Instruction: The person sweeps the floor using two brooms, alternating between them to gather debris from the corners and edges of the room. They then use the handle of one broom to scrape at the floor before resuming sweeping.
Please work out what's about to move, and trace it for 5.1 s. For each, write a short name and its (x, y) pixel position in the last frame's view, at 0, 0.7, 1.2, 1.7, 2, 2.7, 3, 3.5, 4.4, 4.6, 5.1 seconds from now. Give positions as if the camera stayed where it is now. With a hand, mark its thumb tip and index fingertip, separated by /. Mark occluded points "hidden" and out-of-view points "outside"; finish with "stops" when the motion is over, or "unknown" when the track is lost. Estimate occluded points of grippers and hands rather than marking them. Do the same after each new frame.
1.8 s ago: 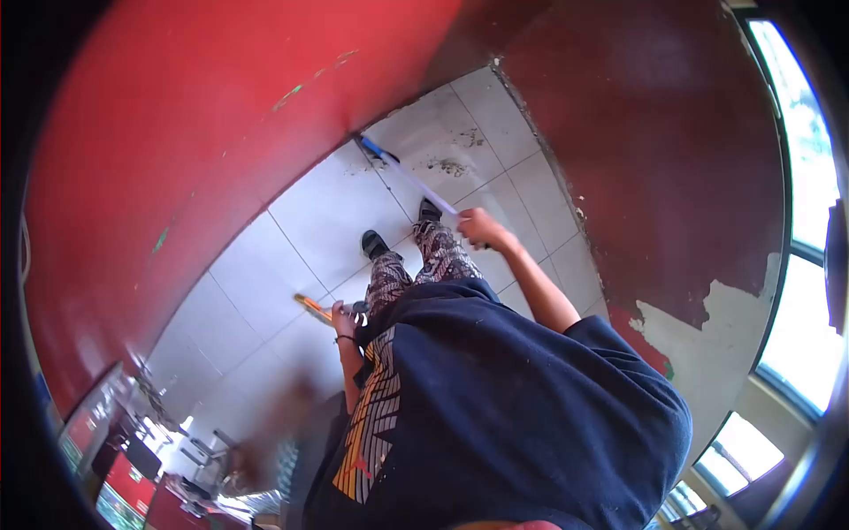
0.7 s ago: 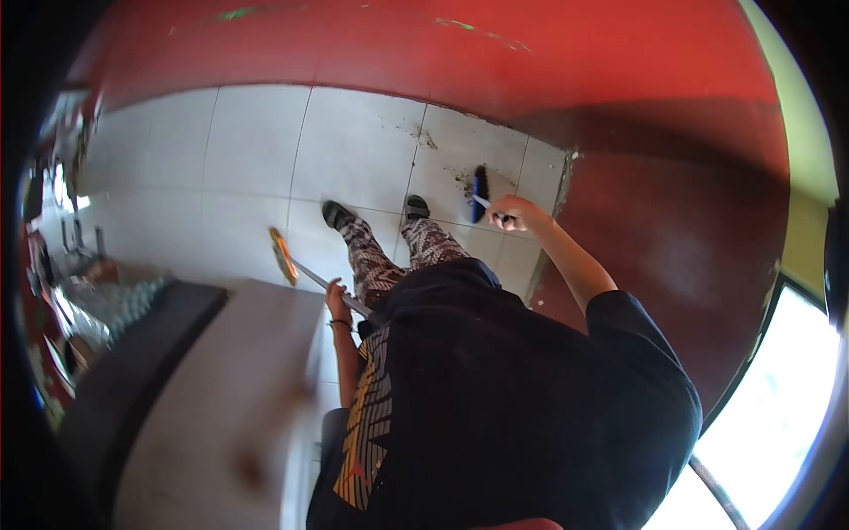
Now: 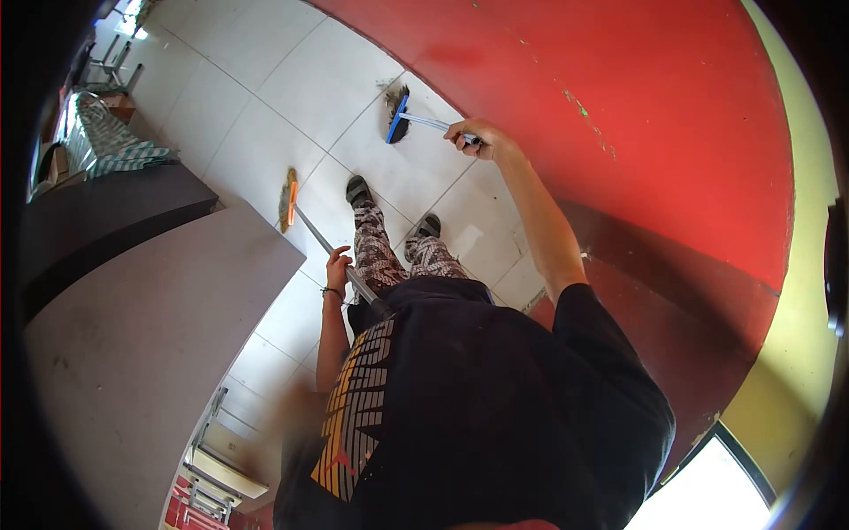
blue broom with black bristles: (427, 122) (530, 328) (544, 293) (450, 131) (434, 157) (466, 318) (402, 291) (343, 163) (210, 27) (207, 20) (203, 5)
orange broom with gray handle: (322, 241) (326, 258) (296, 257) (320, 266) (309, 271) (239, 216) (225, 228) (219, 224) (213, 184) (200, 173) (170, 120)
left hand: (348, 258)/(349, 247) (355, 268)/(358, 261) (323, 269)/(314, 251) (340, 279)/(335, 260) (321, 282)/(322, 280) (247, 223)/(245, 232) (233, 234)/(233, 244) (235, 262)/(237, 265) (229, 217)/(238, 222) (216, 205)/(223, 211) (168, 138)/(171, 143)
right hand: (448, 135)/(456, 136) (554, 388)/(553, 389) (547, 283)/(553, 285) (485, 157)/(491, 158) (482, 228)/(480, 231) (475, 362)/(480, 365) (405, 280)/(417, 278) (356, 134)/(364, 131) outside outside (222, 4)/(223, 8)

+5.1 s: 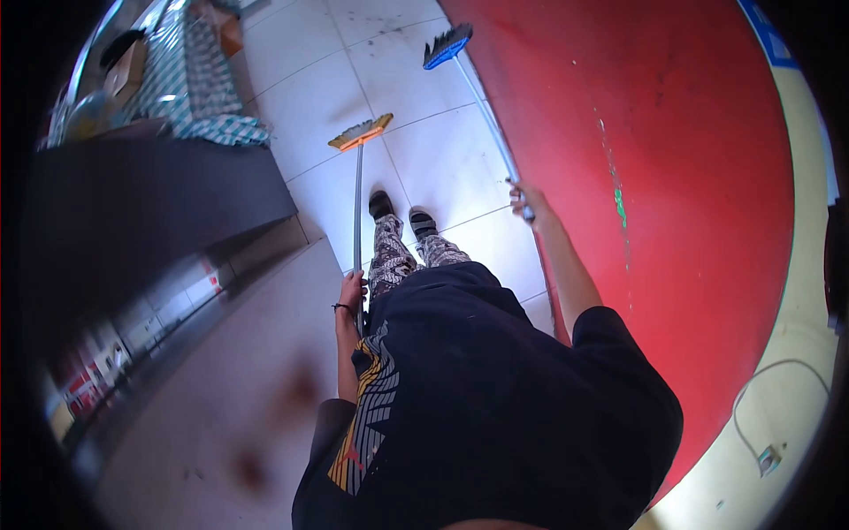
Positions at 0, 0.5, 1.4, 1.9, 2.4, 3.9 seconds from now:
blue broom with black bristles: (483, 109) (514, 235) (524, 136) outside outside (292, 22)
orange broom with gray handle: (358, 225) (384, 140) (326, 46) (246, 38) (250, 18) (159, 17)
left hand: (362, 270)/(363, 275) (382, 188)/(380, 194) (328, 93)/(328, 99) (249, 68)/(248, 78) (238, 55)/(235, 65) (146, 65)/(146, 72)
right hand: (514, 184)/(510, 184) (537, 319)/(536, 324) (532, 148)/(538, 147) outside (454, 17)/(448, 21) (307, 19)/(311, 19)

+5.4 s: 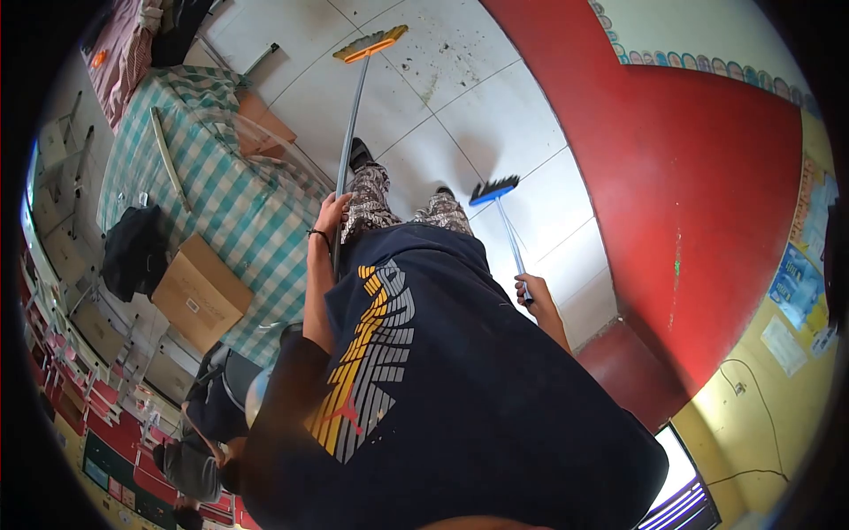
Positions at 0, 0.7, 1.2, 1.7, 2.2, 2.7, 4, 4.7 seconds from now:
blue broom with black bristles: (508, 232) (413, 153) (442, 92) (558, 106) (632, 202) (582, 152) (604, 129) (636, 214)
orange broom with gray handle: (349, 139) (308, 118) (308, 140) (425, 155) (481, 135) (401, 92) (466, 104) (531, 97)
left hand: (351, 193)/(350, 197) (314, 180)/(314, 180) (337, 204)/(336, 205) (454, 203)/(453, 207) (488, 183)/(486, 185) (423, 157)/(421, 163) (467, 156)/(463, 160) (515, 156)/(516, 162)
right hand: (519, 276)/(517, 279) (439, 145)/(448, 145) (488, 55)/(483, 74) (608, 167)/(597, 167) (656, 247)/(651, 248) (591, 146)/(596, 144) (638, 216)/(629, 209) (640, 204)/(643, 207)

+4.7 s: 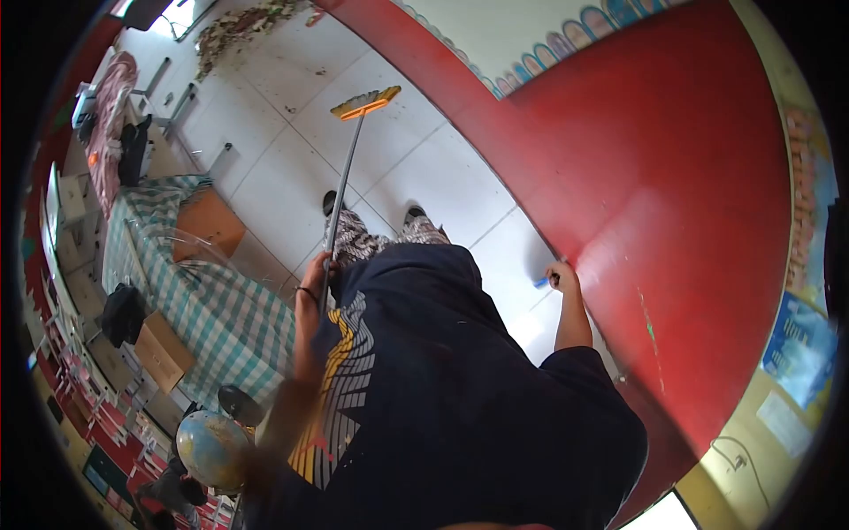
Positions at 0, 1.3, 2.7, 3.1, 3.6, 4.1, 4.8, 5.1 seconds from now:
blue broom with black bristles: (541, 282) (251, 24) (546, 383) (589, 442) (598, 455) (607, 447) (544, 491) (530, 479)
orange broom with gray handle: (342, 188) (236, 179) (572, 345) (618, 407) (627, 411) (636, 405) (609, 446) (588, 462)
left hand: (329, 253)/(332, 258) (240, 217)/(242, 222) (553, 332)/(551, 327) (618, 398)/(615, 392) (627, 406)/(625, 402) (637, 402)/(637, 398) (620, 444)/(618, 444) (605, 469)/(603, 466)
right hand: (547, 268)/(551, 272) (289, 26)/(290, 32) (502, 407)/(497, 406) (566, 455)/(566, 455) (590, 458)/(590, 459) (604, 451)/(603, 447) (544, 485)/(541, 484) (534, 470)/(531, 469)

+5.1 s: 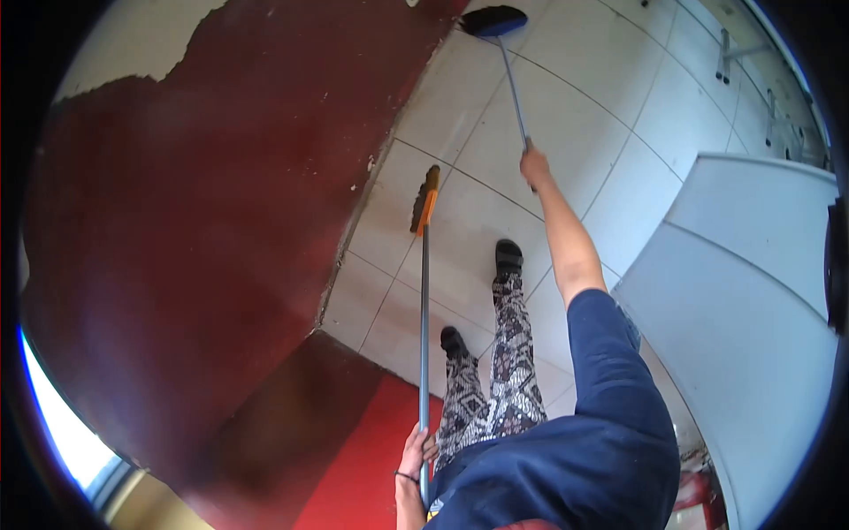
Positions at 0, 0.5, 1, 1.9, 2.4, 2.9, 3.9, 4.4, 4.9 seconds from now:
blue broom with black bristles: (512, 86) (548, 327) (522, 105) (567, 286) (571, 308) (546, 391) (573, 100) (423, 180) (352, 350)
orange broom with gray handle: (424, 325) (412, 336) (395, 323) (396, 317) (398, 313) (413, 282) (436, 388) hidden hidden
left hand: (427, 430)/(432, 422) (410, 429)/(410, 432) (387, 410)/(385, 403) (385, 372)/(389, 369) (385, 367)/(387, 368) (416, 297)/(409, 277) (439, 459)/(430, 443) unknown
right hand: (528, 158)/(530, 148) (578, 434)/(584, 419) (518, 174)/(525, 163) (553, 351)/(563, 342) (563, 340)/(566, 338) (508, 486)/(499, 493) (592, 199)/(596, 206) (446, 257)/(456, 248) (375, 402)/(382, 401)

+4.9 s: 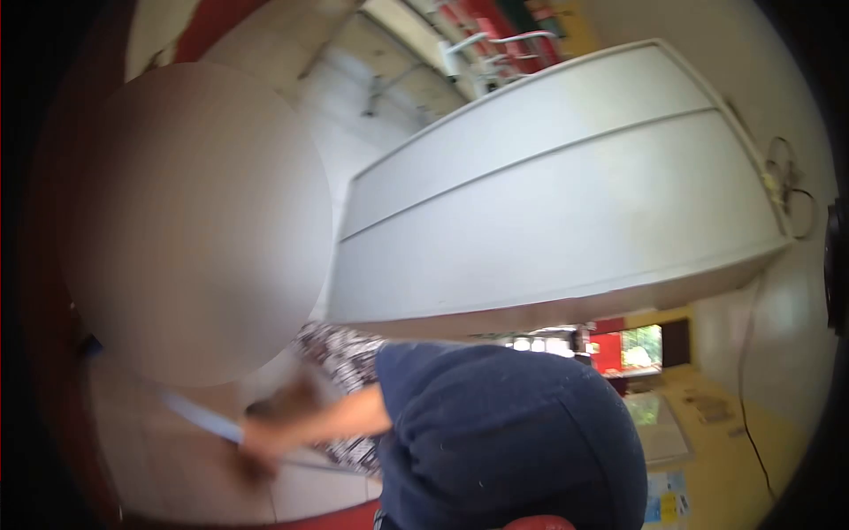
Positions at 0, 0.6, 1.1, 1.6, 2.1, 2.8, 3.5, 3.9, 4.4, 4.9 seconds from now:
blue broom with black bristles: (186, 408) (188, 268) (149, 177) (109, 355) (143, 490) (75, 294) hidden hidden hidden hidden
orange broom with gray handle: hidden (307, 475) (159, 430) (252, 489) outside outside outside outside outside hidden
right hand: (246, 452)/(250, 447) (296, 294)/(300, 293) (164, 226)/(167, 228) (175, 403)/(183, 403) (219, 480)/(222, 465) (144, 350)/(147, 355) outside outside (168, 491)/(156, 480) (211, 506)/(191, 492)

